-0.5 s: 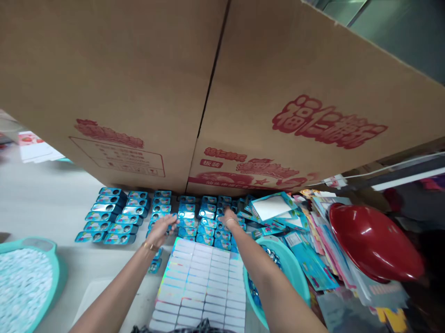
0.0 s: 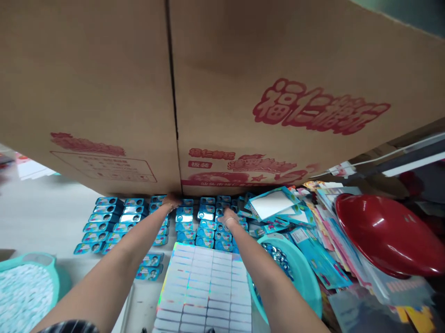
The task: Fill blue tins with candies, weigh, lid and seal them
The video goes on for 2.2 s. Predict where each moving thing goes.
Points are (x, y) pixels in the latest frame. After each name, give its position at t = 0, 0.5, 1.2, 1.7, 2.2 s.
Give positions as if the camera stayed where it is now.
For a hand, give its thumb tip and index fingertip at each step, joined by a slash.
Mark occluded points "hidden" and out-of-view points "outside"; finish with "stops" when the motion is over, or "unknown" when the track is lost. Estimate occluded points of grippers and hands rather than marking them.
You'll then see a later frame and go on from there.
handful of small blue round caps: hidden hidden (279, 280) (287, 282) (289, 284)
right hand: (219, 218)/(223, 213) (266, 243)/(266, 240) (280, 262)/(276, 262) (291, 269)/(283, 269) (289, 268)/(283, 271)

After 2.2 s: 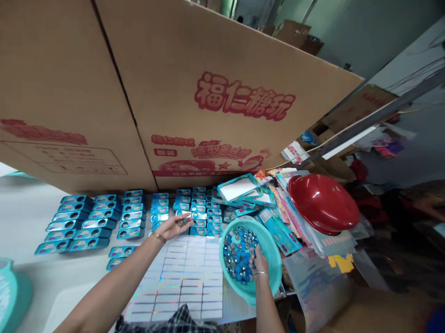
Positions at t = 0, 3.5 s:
handful of small blue round caps: (253, 256) (227, 230)
left hand: (186, 217)/(189, 214) (196, 201)/(192, 203)
right hand: (253, 242)/(249, 247) (226, 219)/(225, 221)

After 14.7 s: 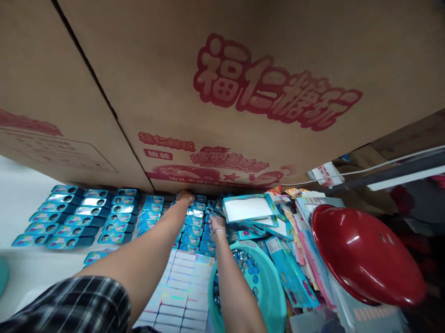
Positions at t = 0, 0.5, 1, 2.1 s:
left hand: (196, 200)/(194, 202) (194, 200)/(191, 200) (185, 200)/(187, 201) (177, 203)/(177, 201)

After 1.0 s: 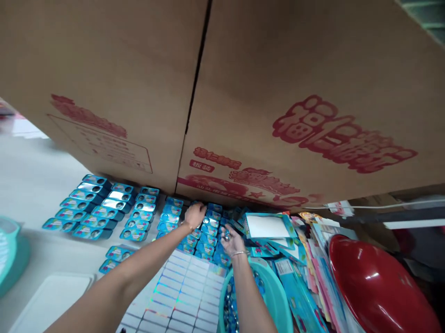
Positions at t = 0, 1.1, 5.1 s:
left hand: (205, 206)/(205, 207) (195, 207)/(194, 205) (84, 310)/(83, 310)

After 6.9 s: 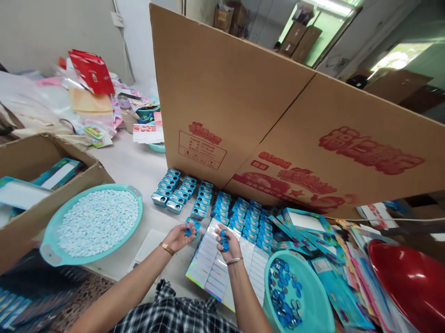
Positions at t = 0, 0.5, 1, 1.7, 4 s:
a few small blue round caps: (188, 232) hidden hidden hidden (165, 227)
left hand: (190, 225)/(193, 221) (195, 212)/(192, 207) (197, 211)/(194, 211) (195, 212)/(201, 216) (170, 220)/(170, 218)

